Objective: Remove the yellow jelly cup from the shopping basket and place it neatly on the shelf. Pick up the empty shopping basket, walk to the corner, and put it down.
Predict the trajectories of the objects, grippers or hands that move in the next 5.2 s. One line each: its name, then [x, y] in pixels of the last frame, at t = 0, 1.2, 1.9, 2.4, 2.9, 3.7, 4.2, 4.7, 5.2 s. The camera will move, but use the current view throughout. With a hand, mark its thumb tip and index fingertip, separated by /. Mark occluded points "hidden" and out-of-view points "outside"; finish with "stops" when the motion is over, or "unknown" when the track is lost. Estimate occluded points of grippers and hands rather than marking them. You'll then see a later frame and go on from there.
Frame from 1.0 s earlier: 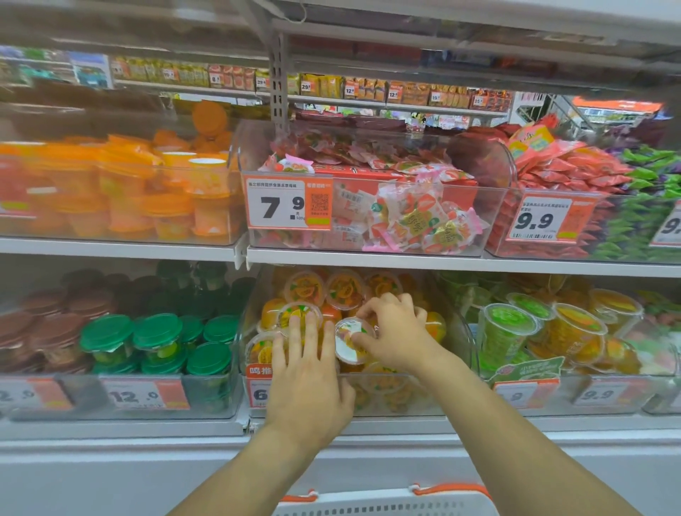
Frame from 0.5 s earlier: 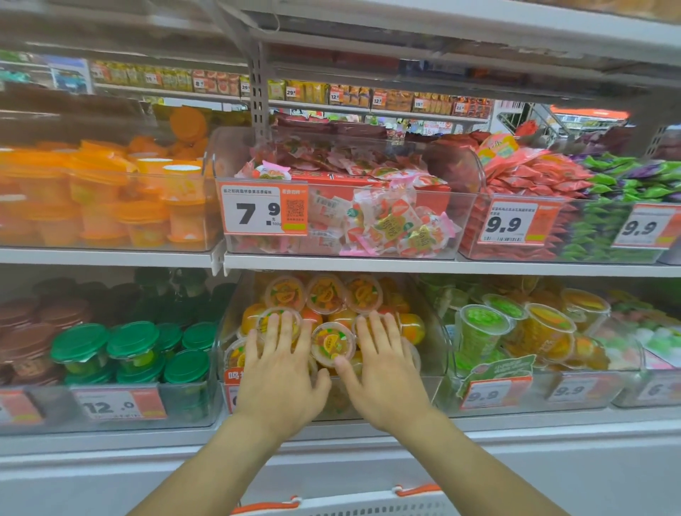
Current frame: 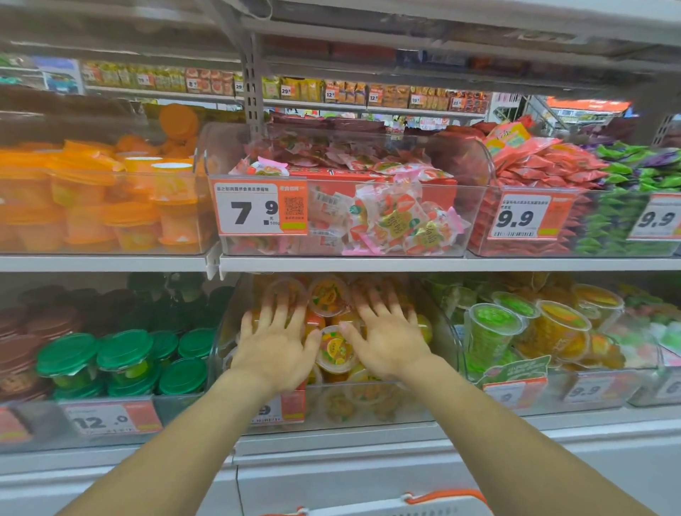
white shopping basket with orange handles: [392, 507] [392, 507] [392, 507] outside outside hidden hidden hidden hidden
left hand: [317, 324]/[303, 291] [150, 394]/[142, 331] [286, 500]/outside outside outside outside unknown
right hand: [342, 321]/[354, 287] [182, 405]/[187, 346] [351, 498]/[348, 497] outside outside [251, 450]/[238, 496] unknown

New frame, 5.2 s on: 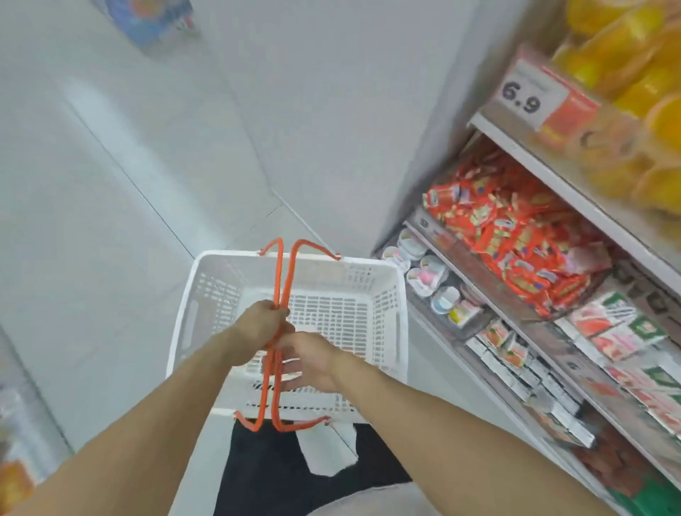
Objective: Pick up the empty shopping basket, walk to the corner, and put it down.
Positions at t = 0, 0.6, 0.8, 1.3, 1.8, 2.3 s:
white shopping basket with orange handles: [289, 332] [113, 148] [92, 102] [59, 10] outside [201, 49]
left hand: [286, 312]/[288, 321] [126, 106]/[126, 126] [95, 54]/[106, 87] outside outside/[100, 2] [201, 23]/[207, 30]
right hand: [272, 349]/[261, 349] [114, 134]/[106, 135] [91, 68]/[79, 81] outside outside [183, 48]/[185, 51]

